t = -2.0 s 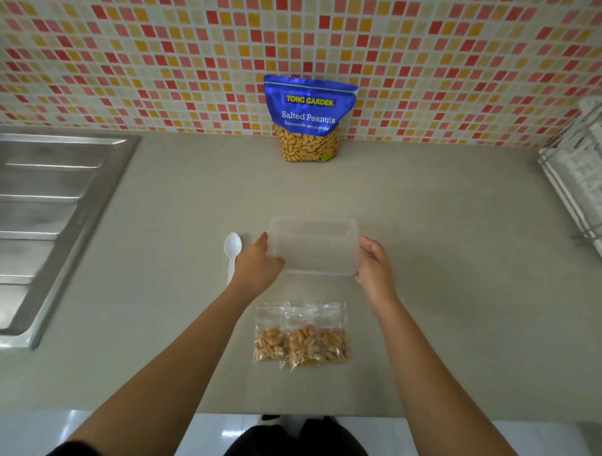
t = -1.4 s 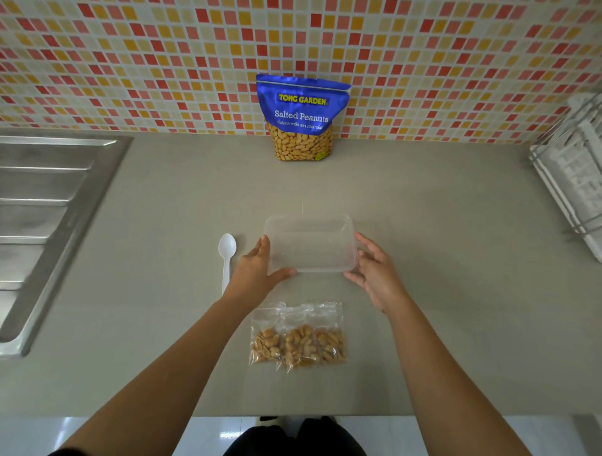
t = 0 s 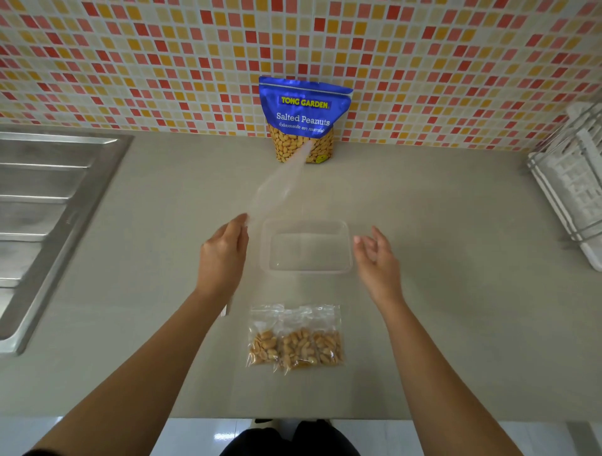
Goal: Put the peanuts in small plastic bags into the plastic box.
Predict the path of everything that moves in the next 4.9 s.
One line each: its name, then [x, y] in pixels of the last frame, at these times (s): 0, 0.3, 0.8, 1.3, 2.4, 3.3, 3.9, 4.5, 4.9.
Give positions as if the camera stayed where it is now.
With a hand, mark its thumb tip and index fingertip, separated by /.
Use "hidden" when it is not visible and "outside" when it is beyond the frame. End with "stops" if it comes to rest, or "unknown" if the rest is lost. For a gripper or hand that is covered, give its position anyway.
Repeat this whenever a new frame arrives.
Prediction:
clear plastic lid: [279, 186] [349, 228] [395, 253] [386, 265] stops
small clear bag of peanuts: [263, 338] [263, 338] [263, 338] [263, 338] [262, 331] [307, 253] [299, 254] stops
small clear bag of peanuts: [297, 340] [297, 340] [297, 340] [297, 340] [331, 334] [325, 254] stops
small clear bag of peanuts: hidden hidden hidden hidden hidden [262, 350] [252, 329] [257, 337] [256, 270]
small clear bag of peanuts: hidden hidden hidden hidden [292, 342] [292, 342] [292, 342] [286, 331] [308, 272]
left hand: [244, 226]/[245, 217] [289, 211]/[302, 195] [269, 251]/[257, 231] [267, 252]/[257, 248] [287, 326]/[284, 312] [299, 250]/[299, 243] [263, 337]/[252, 316] [256, 340]/[257, 322] [252, 276]/[251, 255]
right hand: [361, 233]/[370, 227] [400, 208]/[379, 217] [410, 270]/[422, 262] [406, 278]/[421, 275] [333, 338]/[337, 323] [331, 260]/[334, 248] [294, 321]/[304, 300] [302, 319]/[295, 321] [313, 282]/[320, 250]

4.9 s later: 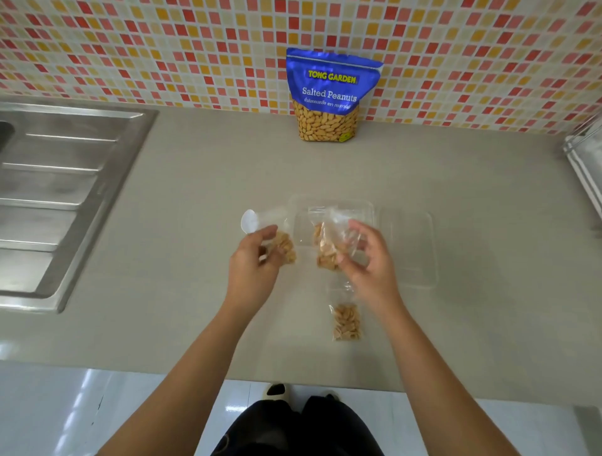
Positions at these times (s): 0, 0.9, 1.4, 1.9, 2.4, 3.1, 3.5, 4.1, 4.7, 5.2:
clear plastic lid: [411, 247] [411, 247] [411, 247] [411, 247] [411, 247] [411, 247] [407, 243] [441, 212] [325, 213] [328, 224]
small clear bag of peanuts: [280, 243] [309, 232] [301, 228] [301, 228] [301, 228] [301, 228] [301, 228] [301, 228] hidden hidden
small clear bag of peanuts: [332, 246] [326, 231] [335, 230] [335, 230] [335, 230] [335, 230] [335, 230] [335, 230] hidden hidden
small clear bag of peanuts: [345, 314] [345, 314] [345, 314] [351, 321] [346, 228] [349, 230] [339, 232] stops
left hand: [278, 248]/[276, 228] [294, 228]/[295, 219] [315, 245]/[313, 243] [344, 305]/[335, 294] [338, 213]/[329, 198] [335, 220]/[329, 221] [281, 225]/[275, 210] [274, 222]/[282, 230] [282, 204]/[281, 210] [287, 215]/[281, 195]
right hand: [336, 257]/[346, 224] [329, 236]/[329, 223] [371, 222]/[380, 207] [374, 222]/[368, 222] [375, 221]/[365, 235] [384, 227]/[384, 226] [390, 261]/[441, 253] [463, 231]/[474, 226] [373, 202]/[374, 195] [371, 214]/[367, 206]

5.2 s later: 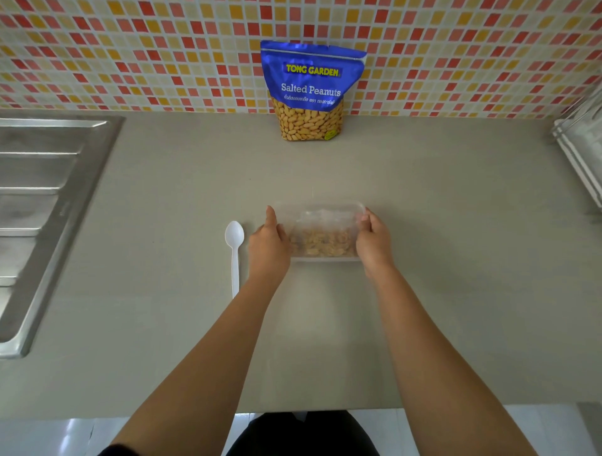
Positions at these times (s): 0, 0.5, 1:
clear plastic lid: [320, 230] [317, 241] [315, 244]
left hand: [274, 225]/[266, 203] [264, 235]/[263, 215] [268, 235]/[262, 215]
right hand: [364, 217]/[360, 208] [363, 230]/[365, 207] [362, 233]/[365, 212]

